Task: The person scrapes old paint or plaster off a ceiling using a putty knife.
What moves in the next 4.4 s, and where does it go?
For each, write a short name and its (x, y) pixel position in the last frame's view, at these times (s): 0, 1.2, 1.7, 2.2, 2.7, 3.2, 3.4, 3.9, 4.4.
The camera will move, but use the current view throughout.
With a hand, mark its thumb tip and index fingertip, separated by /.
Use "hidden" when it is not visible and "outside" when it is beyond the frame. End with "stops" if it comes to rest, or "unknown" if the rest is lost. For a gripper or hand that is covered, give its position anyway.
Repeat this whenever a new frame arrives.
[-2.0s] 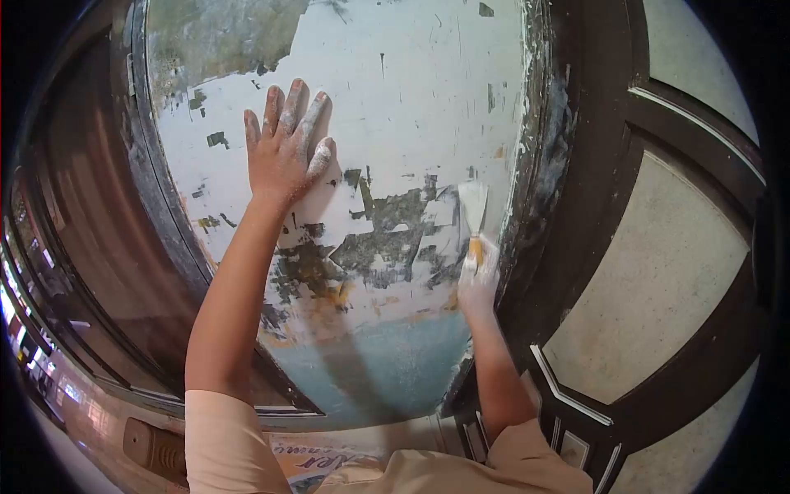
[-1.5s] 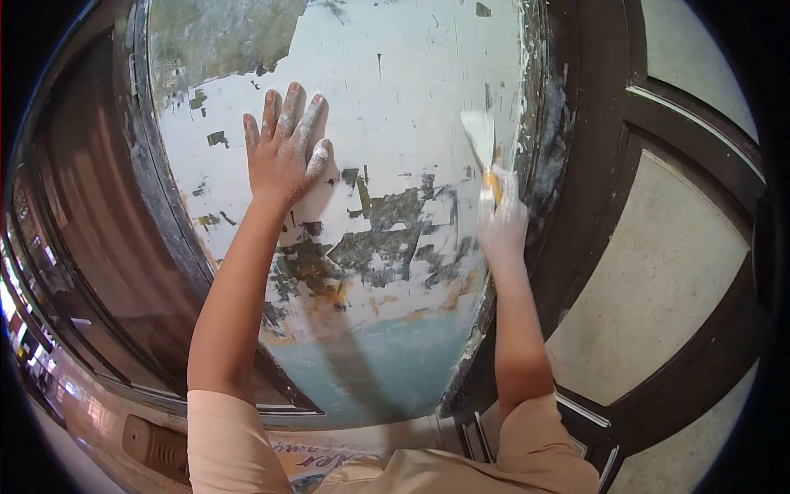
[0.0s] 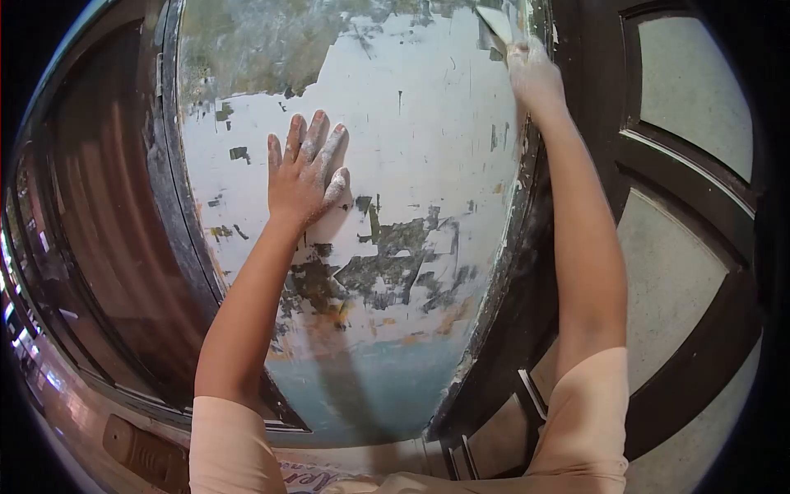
putty knife with yellow handle: (504, 32) (426, 235) (395, 190) (264, 291) (267, 319) (247, 291) (247, 287) (222, 243) (205, 205)
left hand: (335, 171)/(339, 128) (333, 284)/(329, 252) (348, 263)/(345, 237) (278, 308)/(282, 305) (266, 332)/(277, 344) (244, 307)/(258, 315) (241, 308)/(257, 313) (218, 268)/(232, 274) (202, 234)/(222, 245)
right hand: (512, 52)/(517, 49) (424, 263)/(434, 246) (402, 219)/(404, 212) (344, 272)/(347, 255) (309, 168)/(299, 132) (308, 169)/(299, 134) (317, 164)/(301, 131) (319, 162)/(304, 131) unknown

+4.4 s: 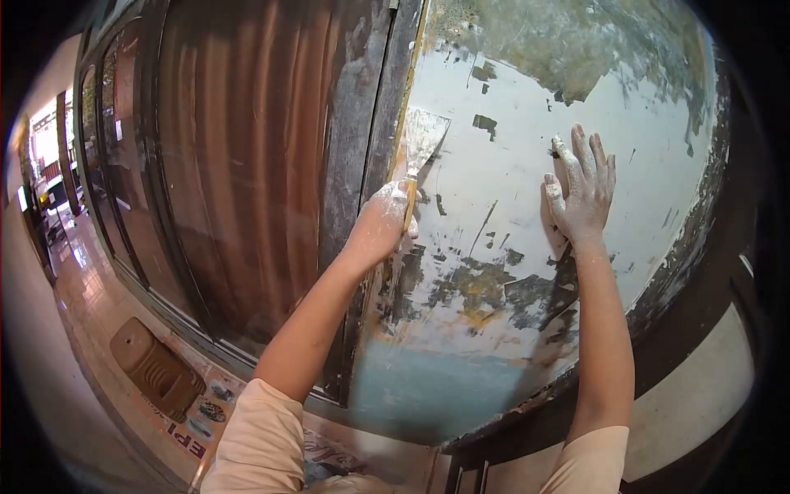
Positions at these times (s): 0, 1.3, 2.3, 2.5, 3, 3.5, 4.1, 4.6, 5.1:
putty knife with yellow handle: (417, 158) (429, 133) (430, 162) (433, 137) (427, 137) (429, 155) (431, 189) (428, 186) (412, 268)
left hand: (407, 190)/(415, 210) (419, 144)/(432, 169) (421, 183)/(431, 204) (422, 167)/(433, 191) (420, 170)/(429, 193) (419, 196)/(426, 208) (421, 205)/(428, 223) (419, 206)/(425, 224) (407, 285)/(414, 295)

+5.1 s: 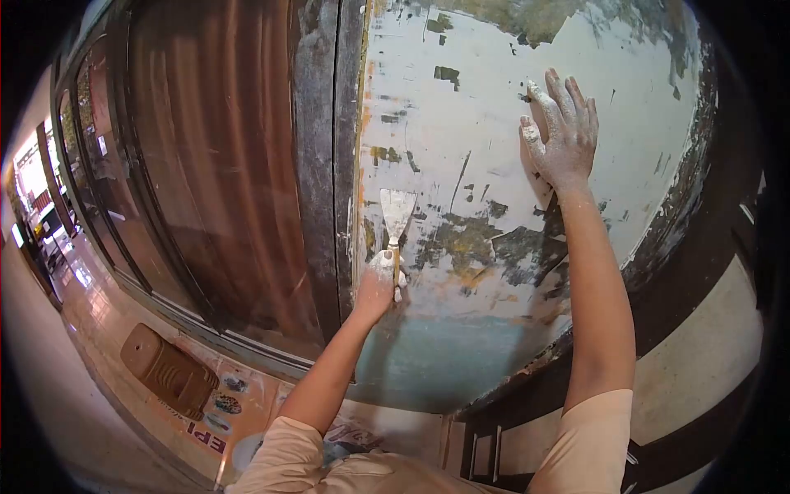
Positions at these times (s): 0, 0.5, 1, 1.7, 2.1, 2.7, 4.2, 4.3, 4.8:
putty knife with yellow handle: (395, 231) (385, 253) (384, 276) (401, 256) (407, 269) (406, 252) (375, 285) (377, 282) (375, 292)
left hand: (390, 248)/(400, 259) (381, 266)/(391, 279) (380, 288)/(388, 297) (394, 280)/(399, 294) (402, 289)/(408, 300) (398, 277)/(403, 289) (369, 305)/(372, 312) (368, 304)/(371, 312) (371, 314)/(374, 318)
right hand: (530, 116)/(532, 86) (529, 115)/(532, 84) (530, 115)/(532, 84) (528, 116)/(531, 87) (527, 115)/(532, 85) (528, 116)/(532, 86) (526, 117)/(529, 86) (519, 121)/(523, 88) (437, 214)/(430, 176)

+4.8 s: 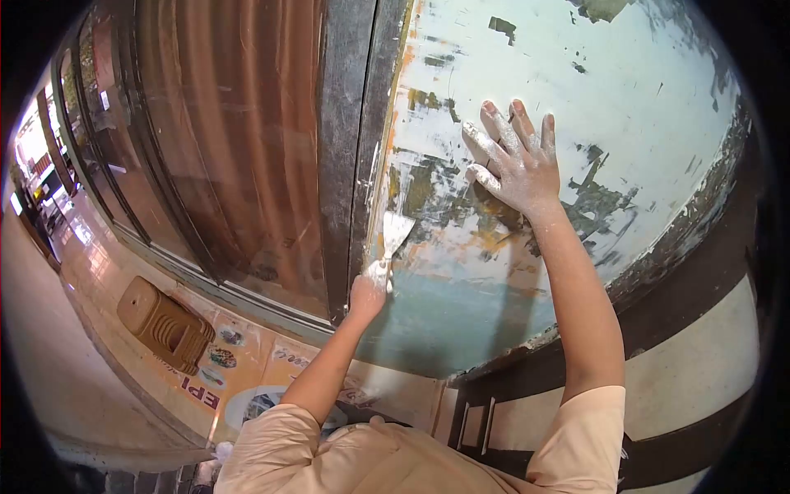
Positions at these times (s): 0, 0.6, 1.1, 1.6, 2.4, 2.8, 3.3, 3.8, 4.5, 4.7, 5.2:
putty knife with yellow handle: (390, 247) (400, 252) (402, 244) (390, 254) (386, 250) (389, 239) (392, 235) (394, 197) (411, 209) (429, 218) (499, 242)
left hand: (385, 271)/(386, 275) (392, 272)/(394, 281) (393, 265)/(395, 275) (380, 276)/(382, 283) (378, 270)/(382, 278) (381, 259)/(386, 269) (386, 251)/(389, 259) (386, 228)/(389, 233) (396, 225)/(408, 246) (409, 238)/(426, 246) (457, 214)/(455, 200)
right hand: (472, 171)/(470, 129) (474, 165)/(473, 127) (475, 164)/(474, 127) (475, 161)/(474, 127) (475, 163)/(476, 128) (474, 162)/(475, 128) (476, 162)/(477, 129) (481, 160)/(479, 128) (499, 148)/(508, 117) (452, 241)/(457, 209) (477, 259)/(471, 246)

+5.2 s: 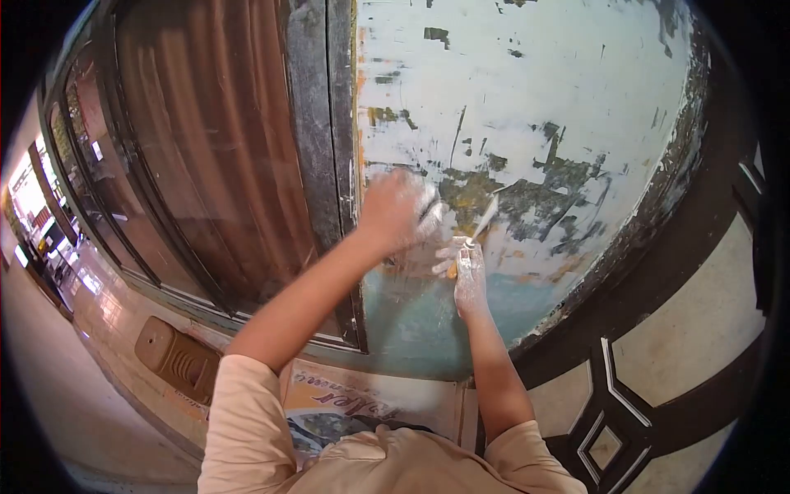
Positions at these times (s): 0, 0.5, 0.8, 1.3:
putty knife with yellow handle: (476, 232) (430, 233) (422, 238) (417, 230)
left hand: (428, 212)/(426, 199) (405, 154)/(428, 128) (402, 152)/(422, 127) (399, 153)/(419, 126)
right hand: (458, 251)/(452, 240) (428, 253)/(423, 251) (414, 254)/(409, 253) (414, 241)/(408, 241)

